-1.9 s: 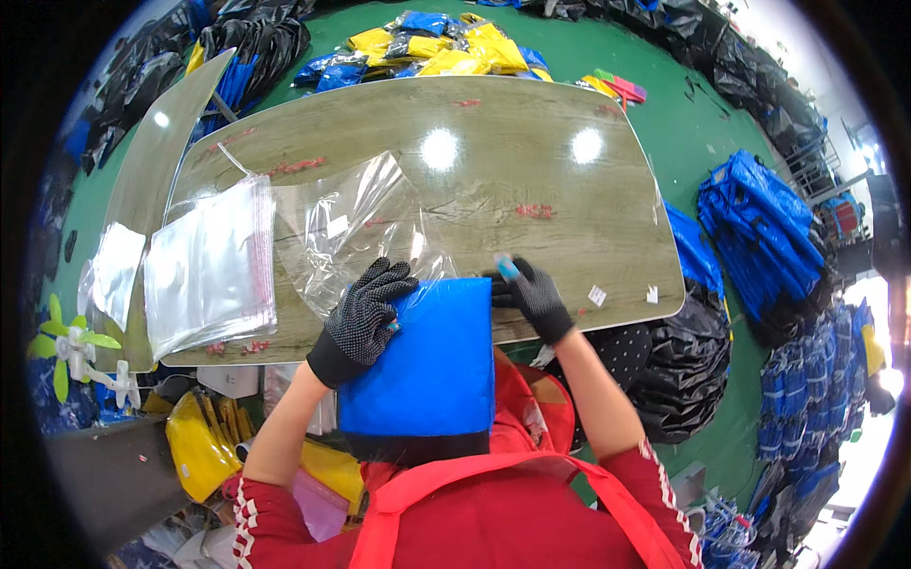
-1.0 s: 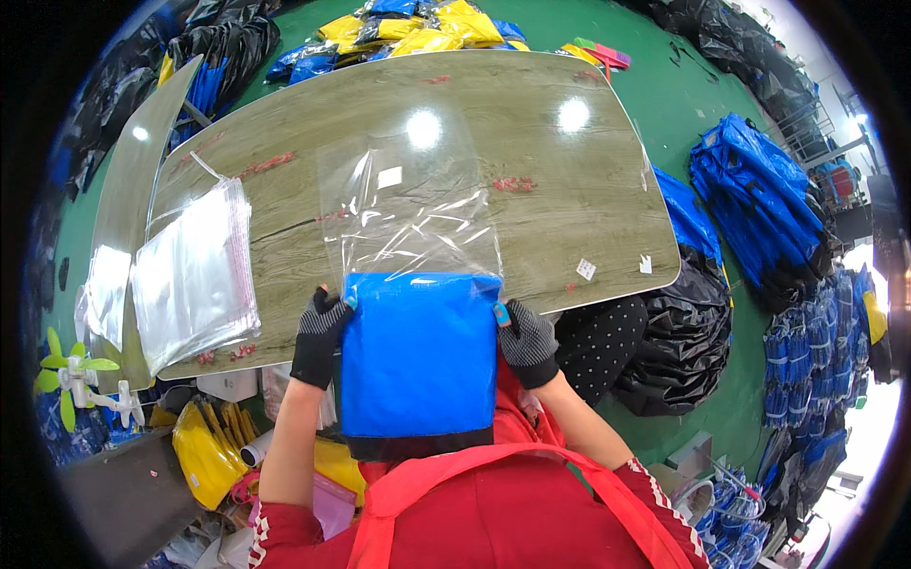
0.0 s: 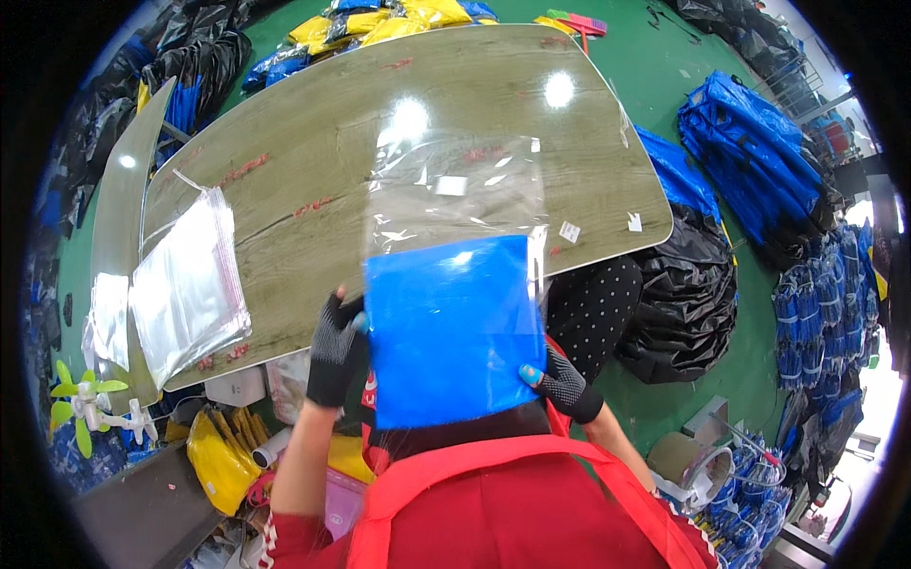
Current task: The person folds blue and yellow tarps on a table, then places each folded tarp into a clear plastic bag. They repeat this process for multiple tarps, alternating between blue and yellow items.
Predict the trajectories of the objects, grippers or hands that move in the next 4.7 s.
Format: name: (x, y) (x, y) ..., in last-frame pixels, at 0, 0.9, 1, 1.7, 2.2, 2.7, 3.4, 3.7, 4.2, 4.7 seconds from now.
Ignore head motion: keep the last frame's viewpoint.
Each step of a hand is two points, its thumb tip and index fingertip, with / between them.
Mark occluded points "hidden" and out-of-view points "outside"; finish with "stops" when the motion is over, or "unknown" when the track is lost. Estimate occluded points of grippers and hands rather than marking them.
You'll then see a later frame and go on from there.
folded blue and black tarp: (455, 341) (478, 347) (475, 346) (449, 347) (448, 347) (467, 339) (450, 312) (465, 324) (458, 311) (458, 317)
clear plastic bag: (455, 235) (493, 265) (485, 268) (449, 296) (447, 322) (462, 324) (452, 343) (468, 358) (460, 337) (457, 337)
left hand: (373, 326)/(377, 313) (406, 346)/(409, 327) (420, 364)/(416, 348) (397, 335)/(397, 318) (385, 329)/(391, 315) (405, 366)/(407, 329) (406, 297)/(382, 258) (459, 359)/(432, 270) (407, 297)/(384, 261) (390, 291)/(389, 284)
right hand: (519, 372)/(511, 349) (535, 330)/(526, 302) (528, 332)/(523, 303) (503, 345)/(502, 313) (491, 353)/(489, 331) (551, 307)/(519, 294) (499, 313)/(499, 240) (484, 334)/(484, 250) (521, 288)/(520, 248) (527, 271)/(523, 260)

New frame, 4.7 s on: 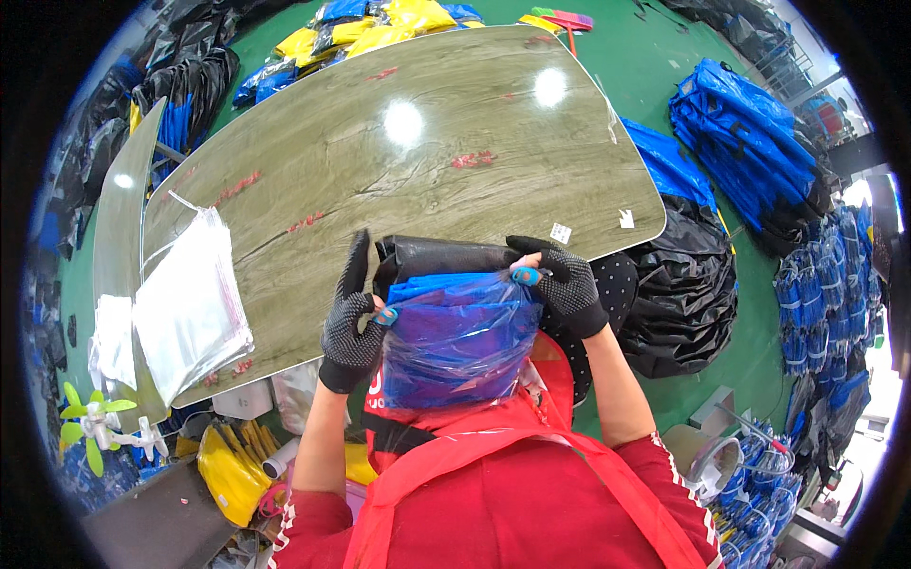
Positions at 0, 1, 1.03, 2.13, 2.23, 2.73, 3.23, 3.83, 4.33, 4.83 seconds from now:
folded blue and black tarp: (453, 324) (466, 352) (463, 352) (425, 333) (423, 332) (417, 299) (436, 316) (472, 269) (472, 78) (462, 298)
clear plastic bag: (453, 344) (465, 362) (463, 362) (425, 333) (423, 332) (419, 294) (437, 311) (475, 264) (473, 70) (459, 264)
left hand: (384, 302)/(383, 296) (467, 331)/(462, 300) (467, 325)/(463, 295) (359, 241)/(362, 244) (359, 236)/(363, 238) (408, 160)/(407, 159) (359, 255)/(376, 254) (301, 245)/(344, 233) (250, 78)/(268, 62) (326, 172)/(337, 182)
right hand: (518, 275)/(514, 264) (494, 294)/(487, 217) (492, 293)/(483, 218) (500, 270)/(502, 270) (497, 263)/(500, 259) (488, 201)/(488, 200) (517, 241)/(491, 210) (583, 217)/(552, 188) (660, 34)/(618, 20) (576, 141)/(569, 153)

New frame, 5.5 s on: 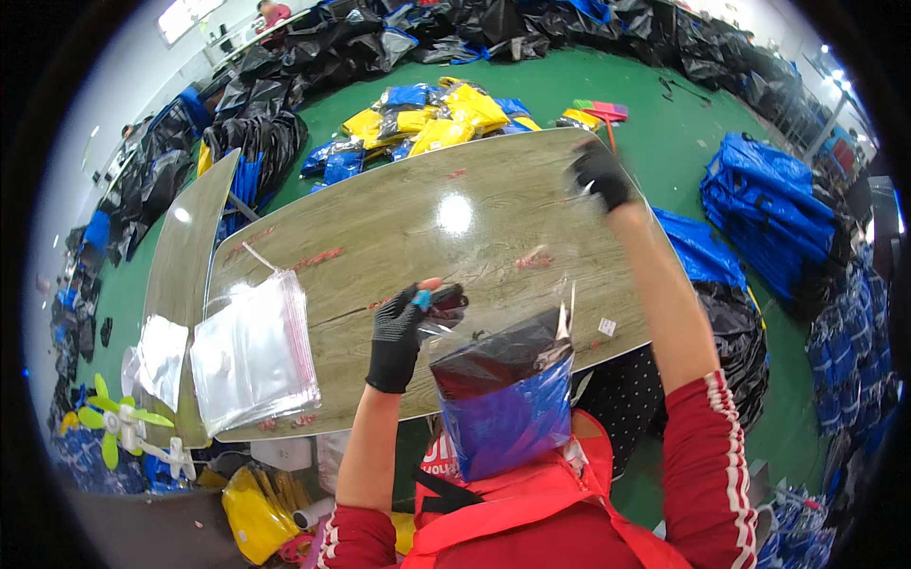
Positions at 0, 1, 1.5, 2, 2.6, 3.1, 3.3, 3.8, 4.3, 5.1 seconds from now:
folded blue and black tarp: (503, 395) (494, 378) (490, 407) (433, 195) hidden hidden hidden hidden hidden hidden
clear plastic bag: (501, 370) (488, 367) (490, 396) (451, 191) hidden hidden hidden hidden hidden hidden
blue and black tarp with straps: (719, 306) (719, 306) (719, 306) (719, 306) (719, 306) (719, 306) (719, 306) (709, 298) (733, 202) (528, 328)
thin adhesive backing strip: hidden (519, 238) (492, 243) (512, 242) (529, 242) (529, 242) (529, 242) hidden hidden hidden
left hand: (421, 295)/(437, 285) (366, 309)/(389, 304) (441, 369)/(454, 352) (336, 391)/(326, 348) (435, 248)/(434, 213) (576, 246)/(582, 234) (624, 263)/(637, 245) (567, 226)/(557, 210) (546, 234)/(586, 246) (374, 281)/(368, 277)
right hand: (575, 164)/(579, 158) (565, 252)/(539, 250) (551, 294)/(533, 272) (546, 173)/(531, 175) (494, 385)/(505, 363) (584, 360)/(597, 339) (589, 371)/(594, 356) (669, 317)/(671, 317) (766, 296)/(768, 281) (670, 304)/(697, 277)

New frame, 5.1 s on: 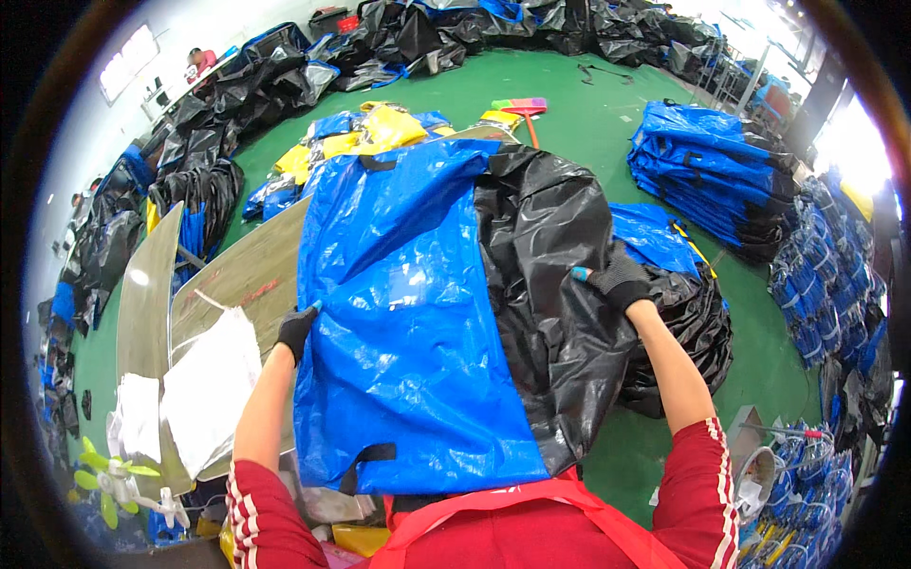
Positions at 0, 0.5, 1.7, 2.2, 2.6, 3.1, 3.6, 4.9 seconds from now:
blue and black tarp with straps: (455, 320) (445, 326) (457, 325) (459, 320) (433, 333) (442, 309) (432, 303) (434, 342)
left hand: (311, 304)/(307, 302) (418, 296)/(422, 268) (593, 455)/(609, 423) (313, 486)/(313, 476) (291, 496)/(288, 488) (281, 280)/(282, 274) (452, 316)/(437, 266) (295, 306)/(281, 297)
right hand: (593, 270)/(618, 238) (570, 260)/(594, 247) (560, 146)/(573, 142) (461, 310)/(455, 262) (589, 290)/(582, 243) (600, 279)/(587, 234) (483, 198)/(494, 127) (509, 274)/(505, 230)

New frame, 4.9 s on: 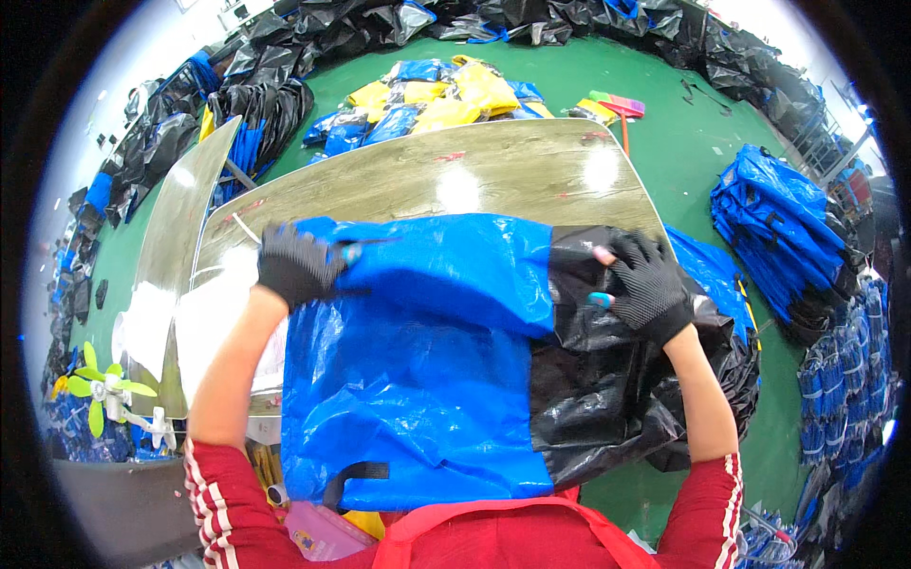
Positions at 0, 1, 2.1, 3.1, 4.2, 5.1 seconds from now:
blue and black tarp with straps: (491, 356) (495, 306) (481, 299) (526, 335) (512, 335) (523, 323)
left hand: (341, 267)/(327, 251) (512, 277)/(519, 236) (291, 368)/(291, 373) (505, 390)/(533, 377) (324, 362)/(301, 345) (603, 347)/(590, 288)
right hand: (588, 302)/(598, 253) (602, 214)/(611, 174) (607, 281)/(617, 281) (601, 349)/(606, 328) (593, 272)/(607, 273) (693, 315)/(693, 309)

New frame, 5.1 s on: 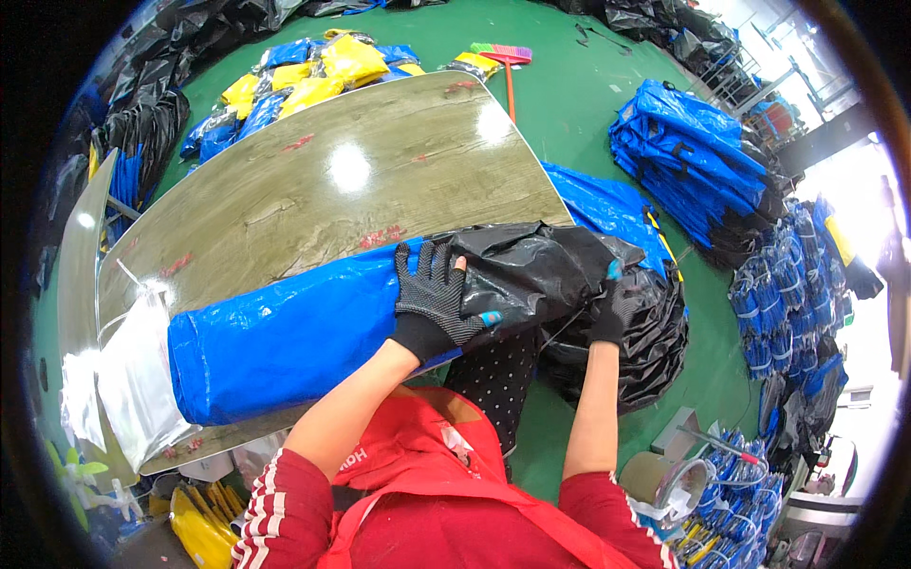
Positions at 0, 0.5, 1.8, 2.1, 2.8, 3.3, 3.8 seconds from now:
blue and black tarp with straps: (399, 306) (337, 355) (331, 365) (390, 307) (405, 306) (434, 353) (385, 394)
left hand: (489, 317)/(463, 255) (422, 397)/(426, 360) (231, 448)/(236, 423) (409, 348)/(411, 287) (445, 272)/(467, 242) (344, 319)/(380, 301) (290, 366)/(288, 355)
right hand: (593, 262)/(594, 254) (406, 349)/(394, 314) (319, 375)/(302, 348) (345, 363)/(336, 336) (441, 305)/(484, 248) (490, 368)/(481, 330) (439, 389)/(433, 375)

